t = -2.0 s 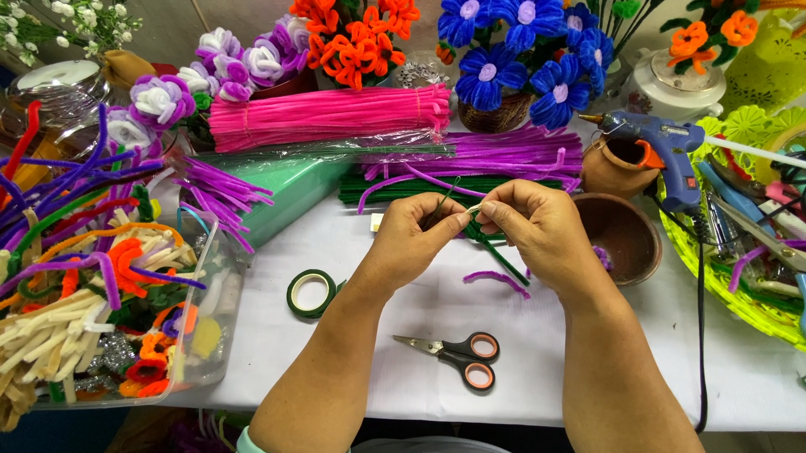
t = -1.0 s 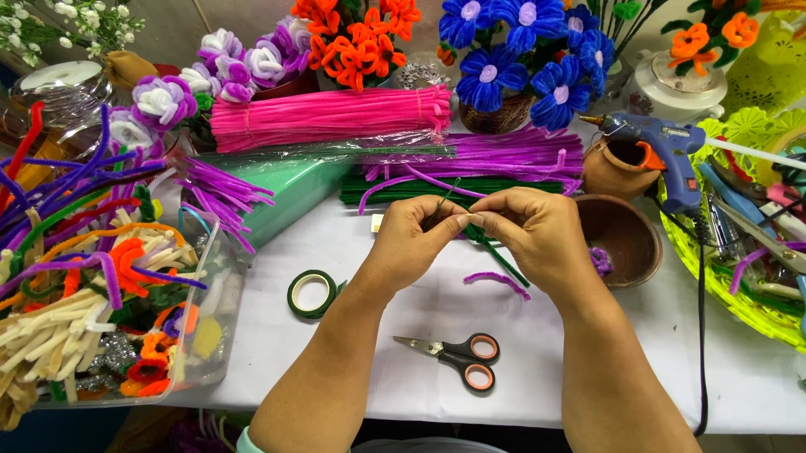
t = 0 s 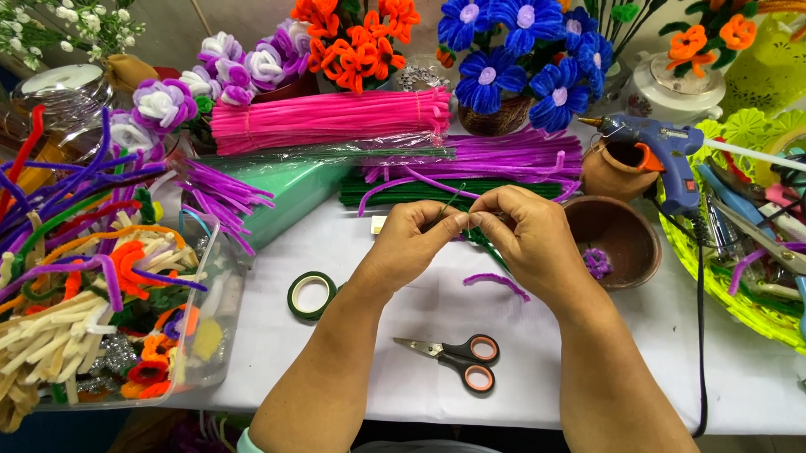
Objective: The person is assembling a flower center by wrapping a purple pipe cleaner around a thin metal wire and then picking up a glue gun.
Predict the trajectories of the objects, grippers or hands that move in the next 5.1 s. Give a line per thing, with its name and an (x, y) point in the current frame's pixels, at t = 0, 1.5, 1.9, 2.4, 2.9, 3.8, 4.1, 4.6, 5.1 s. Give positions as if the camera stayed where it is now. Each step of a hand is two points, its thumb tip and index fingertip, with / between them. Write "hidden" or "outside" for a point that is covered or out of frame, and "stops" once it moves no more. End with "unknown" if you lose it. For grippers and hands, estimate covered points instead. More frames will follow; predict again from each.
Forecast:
thin green metal wire: (448, 204) (409, 172) (410, 173) (441, 218) (451, 217) (472, 207) (474, 207) (473, 220) (471, 259)
small white stamen bunch: (469, 219) (429, 242) (445, 228) (454, 221) (454, 217) (472, 204) (474, 204) (475, 216) (475, 223)
left hand: (465, 216)/(473, 225) (410, 176)/(424, 157) (418, 176)/(412, 171) (426, 178)/(423, 172) (457, 196)/(448, 188) (469, 206)/(471, 192) (466, 200)/(471, 193) (471, 219)/(478, 209) (470, 225)/(475, 214)
right hand: (476, 211)/(472, 215) (445, 233)/(438, 233) (453, 223)/(447, 225) (468, 211)/(464, 215) (463, 210)/(461, 214) (475, 200)/(474, 200) (475, 199)/(475, 195) (478, 208)/(483, 172) (481, 216)/(474, 176)

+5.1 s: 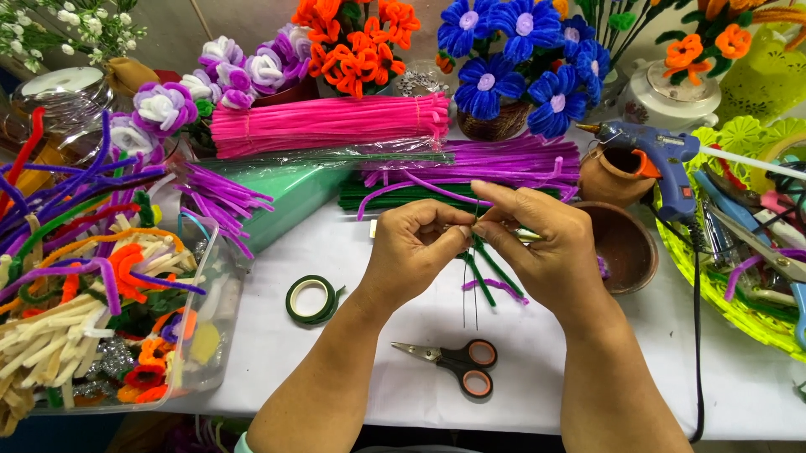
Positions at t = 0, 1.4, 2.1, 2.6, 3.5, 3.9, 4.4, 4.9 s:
thin green metal wire: (470, 264) (456, 278) (443, 269) (452, 245) (367, 276) (368, 261) (364, 255) (365, 253)
small white stamen bunch: (474, 228) (455, 211) (480, 190) (482, 195) (484, 208) (476, 215) stops
left hand: (469, 230)/(473, 219) (462, 213)/(451, 169) (460, 201)/(459, 215) (472, 214)/(475, 203) (467, 212)/(472, 212) stops
right hand: (479, 221)/(472, 182) (474, 206)/(469, 206) (490, 199)/(483, 207) (478, 208)/(477, 208) (468, 247)/(477, 178) (467, 225)/(468, 199) (479, 214)/(473, 206) (484, 205)/(476, 209)

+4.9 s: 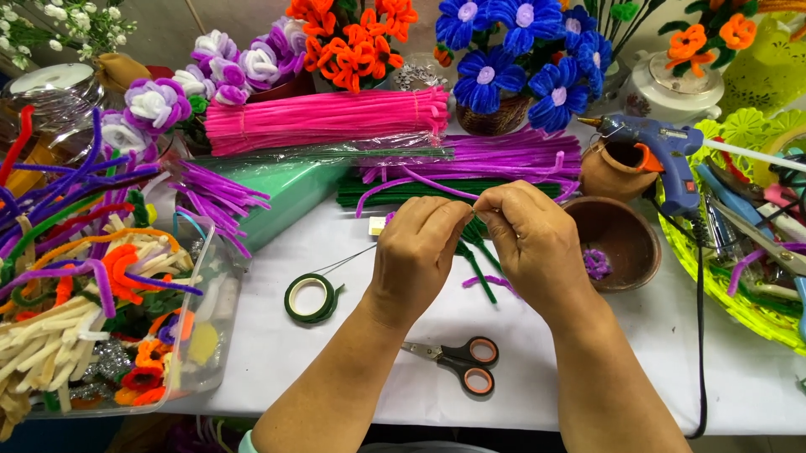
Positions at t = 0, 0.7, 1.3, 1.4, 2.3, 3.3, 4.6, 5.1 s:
thin green metal wire: (363, 252) (359, 252) (356, 245) (357, 244) (348, 243) stops

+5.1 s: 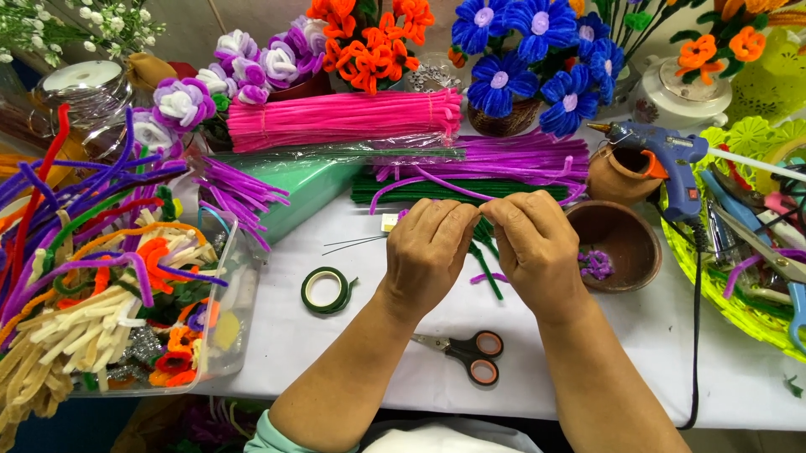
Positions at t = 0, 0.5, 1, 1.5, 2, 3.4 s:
blue hot glue gun: (666, 155) (666, 155) (666, 155) (666, 155) (663, 150) (583, 258)
left hand: (476, 210)/(480, 213) (481, 207)/(479, 208) (473, 205)/(474, 206) (459, 205)/(462, 209) (463, 208)/(468, 211) (448, 198)/(457, 211)
right hand: (492, 203)/(480, 206) (494, 197)/(483, 204) (492, 204)/(484, 199) (567, 182)/(568, 164) (656, 177)/(690, 175) (565, 282)/(550, 286)

